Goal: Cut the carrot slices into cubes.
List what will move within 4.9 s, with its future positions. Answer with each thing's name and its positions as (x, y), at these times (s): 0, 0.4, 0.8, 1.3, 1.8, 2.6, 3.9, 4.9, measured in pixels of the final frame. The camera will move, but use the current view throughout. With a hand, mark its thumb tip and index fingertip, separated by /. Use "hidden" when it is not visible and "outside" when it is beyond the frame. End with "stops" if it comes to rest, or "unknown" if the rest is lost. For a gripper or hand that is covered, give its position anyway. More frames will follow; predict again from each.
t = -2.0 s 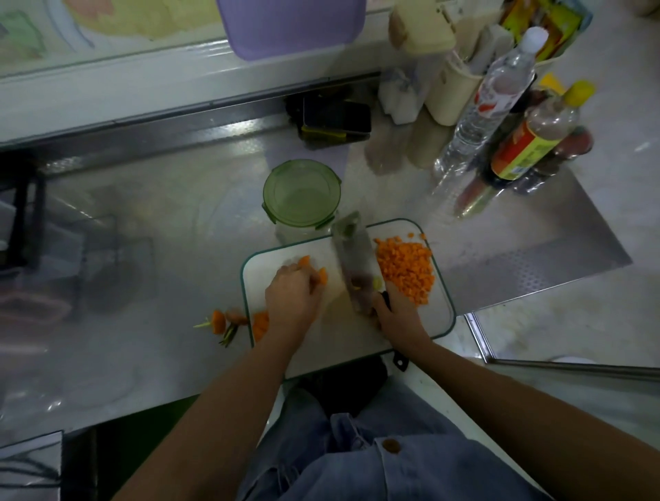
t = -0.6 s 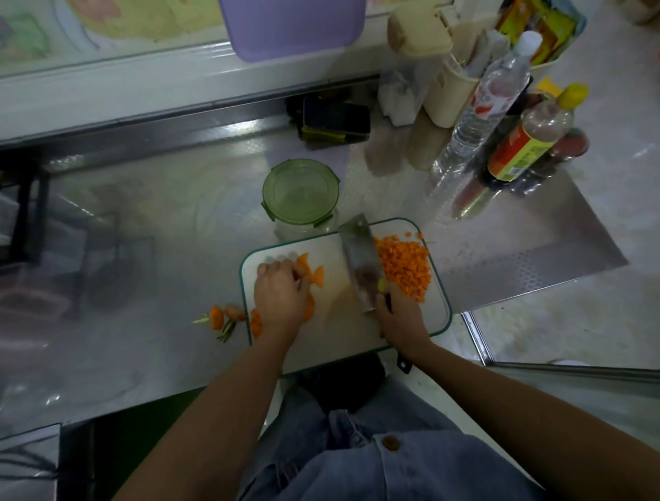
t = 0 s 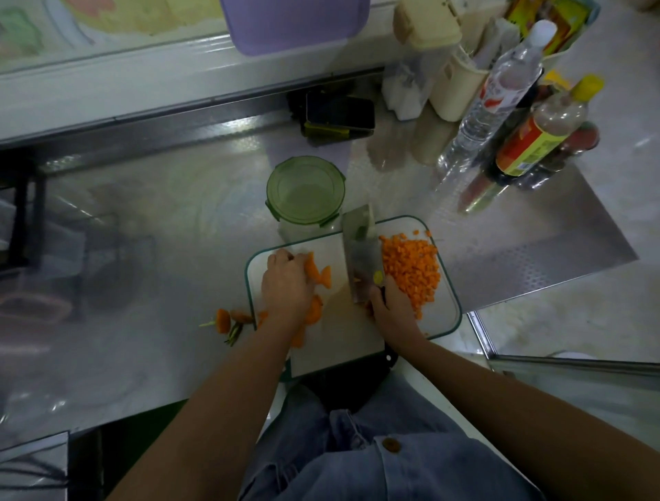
steel cleaver with black handle: (363, 259) (362, 258) (361, 259) (360, 259) (360, 259) (361, 257) (361, 258) (367, 285)
small stack of carrot slices: (315, 271) (314, 270) (316, 272) (320, 274) (323, 277) (329, 274) (335, 276) (351, 296)
left hand: (310, 275)/(305, 254) (309, 267)/(303, 271) (309, 274)/(307, 258) (317, 276)/(309, 262) (317, 274)/(314, 269) (334, 275)/(320, 266) (340, 280)/(332, 272) (350, 297)/(349, 303)
right hand: (373, 287)/(372, 293) (372, 285)/(371, 289) (370, 286)/(370, 288) (369, 287)/(371, 289) (370, 287)/(371, 290) (367, 284)/(366, 283) (372, 285)/(372, 291) (381, 324)/(385, 327)

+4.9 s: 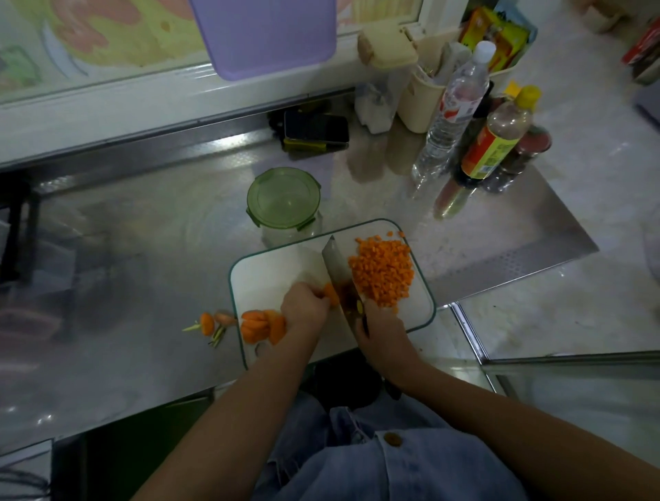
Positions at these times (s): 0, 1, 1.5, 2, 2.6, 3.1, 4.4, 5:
steel cleaver with black handle: (342, 282) (335, 288) (330, 288) (356, 267) (347, 278) (335, 284) (330, 285) (326, 283)
left hand: (329, 295)/(328, 301) (328, 295)/(324, 300) (329, 290)/(323, 301) (322, 291)/(319, 286) (333, 297)/(326, 292) (321, 302)/(323, 301) (315, 312)/(312, 307) (312, 307)/(313, 306)
right hand: (357, 318)/(361, 320) (357, 324)/(357, 316) (349, 328)/(350, 312) (372, 299)/(375, 299) (364, 310)/(368, 308) (357, 321)/(357, 312) (353, 318)/(351, 306) (347, 315)/(344, 292)

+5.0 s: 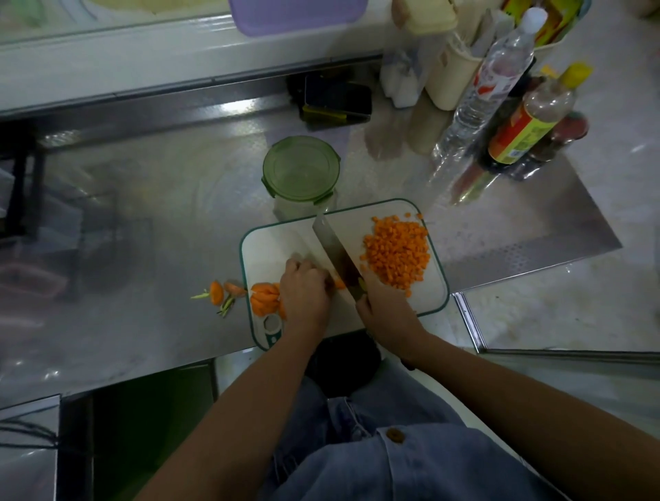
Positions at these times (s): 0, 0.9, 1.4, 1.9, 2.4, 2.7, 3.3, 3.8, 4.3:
steel cleaver with black handle: (340, 260) (337, 266) (333, 267) (398, 235) (432, 242) (432, 240) (366, 264) (364, 267) (354, 263)
small stack of carrot slices: (338, 283) (334, 286) (347, 280) (361, 274) hidden hidden hidden hidden hidden
small stack of carrot slices: (293, 296) (293, 296) (293, 296) (293, 296) (293, 296) (293, 296) (304, 286) (313, 278) (304, 285)
left hand: (324, 284)/(324, 283) (322, 280)/(321, 279) (321, 280)/(321, 282) (360, 273)/(356, 266) (375, 272)/(376, 269) (377, 271)/(377, 266) (317, 268)/(315, 262) (313, 282)/(300, 267) (299, 300)/(284, 284)
right hand: (361, 295)/(358, 271) (358, 299)/(356, 278) (351, 303)/(350, 285) (406, 268)/(406, 261) (437, 271)/(433, 270) (437, 268)/(432, 267) (384, 290)/(385, 289) (380, 293)/(382, 295) (371, 283)/(375, 288)

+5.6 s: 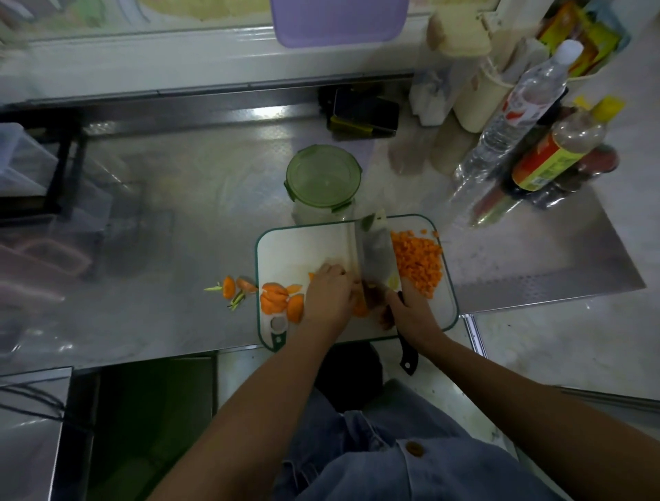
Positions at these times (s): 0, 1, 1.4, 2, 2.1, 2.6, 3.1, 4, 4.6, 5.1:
steel cleaver with black handle: (378, 262) (387, 243) (378, 258) (364, 270) (364, 266) (363, 271) (360, 274) (358, 277) (361, 261) (391, 257)
left hand: (351, 290)/(353, 288) (350, 296)/(346, 292) (351, 299)/(339, 295) (354, 292)/(348, 292) (355, 288)/(350, 286) (357, 286)/(347, 287) (355, 289)/(348, 291) (353, 288)/(350, 288) (353, 284)/(347, 287) (353, 294)/(357, 283)
right hand: (389, 291)/(388, 292) (394, 273)/(388, 270) (393, 287)/(390, 290) (385, 307)/(386, 303) (383, 303)/(383, 296) (385, 304)/(379, 278) (385, 315)/(382, 305) (383, 314)/(381, 306) (380, 296)/(381, 291) (402, 290)/(404, 292)

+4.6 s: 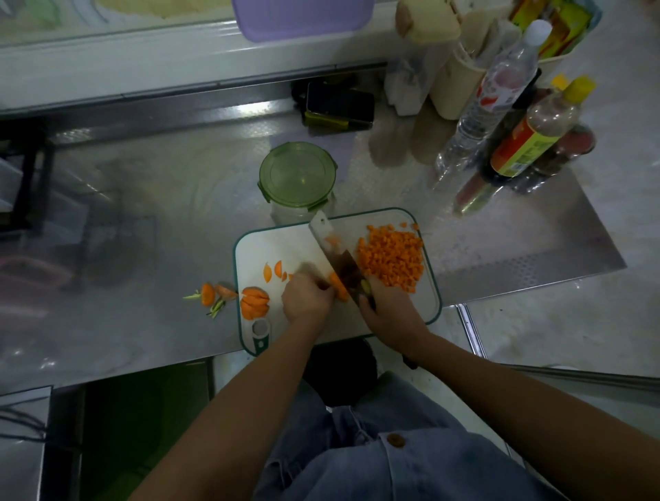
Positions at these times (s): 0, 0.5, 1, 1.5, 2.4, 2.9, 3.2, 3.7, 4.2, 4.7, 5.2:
steel cleaver with black handle: (339, 260) (369, 254) (355, 259) (363, 259) (339, 258) (337, 267) (335, 262) (334, 267) (336, 259) (329, 265) (328, 265)
left hand: (334, 283)/(329, 287) (334, 294)/(338, 282) (336, 288)/(336, 271) (347, 285)/(342, 268) (332, 283)/(329, 274) (329, 285)/(325, 278) (329, 287)/(325, 279) (325, 285)/(323, 282) (326, 287)/(323, 276) (325, 287)/(320, 285) (322, 288)/(317, 282)
right hand: (360, 295)/(361, 289) (383, 287)/(384, 289) (371, 292)/(372, 291) (378, 293)/(380, 294) (359, 291)/(358, 287) (359, 302)/(358, 297) (355, 298)/(356, 293) (353, 302)/(354, 299) (353, 289)/(354, 282) (347, 300)/(349, 297) (349, 297)/(348, 294)

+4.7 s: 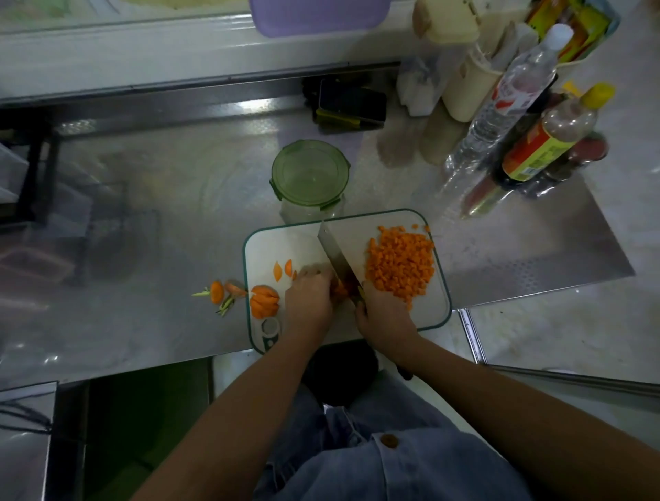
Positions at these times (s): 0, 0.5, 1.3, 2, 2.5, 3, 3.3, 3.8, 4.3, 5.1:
steel cleaver with black handle: (340, 265) (340, 265) (338, 264) (343, 260) (352, 271) (351, 269) (353, 261) (350, 263) (361, 256) (359, 265)
carrot slice: hidden hidden hidden hidden hidden (306, 283) (307, 284) (310, 289) (325, 287) (346, 290)
left hand: (335, 287)/(330, 285) (333, 288)/(327, 282) (330, 289)/(327, 291) (330, 289)/(329, 289) (310, 291)/(310, 287) (288, 287)/(281, 269) (296, 285)/(301, 267) (304, 281)/(300, 276) (332, 286)/(330, 284) (346, 287)/(339, 288)
right hand: (359, 301)/(360, 298) (361, 299)/(360, 295) (356, 296)/(356, 291) (357, 289)/(359, 279) (364, 303)/(368, 306) (362, 299)/(368, 308) (358, 289)/(358, 293) (354, 291)/(355, 291) (369, 290)/(370, 286) (375, 298)/(377, 290)

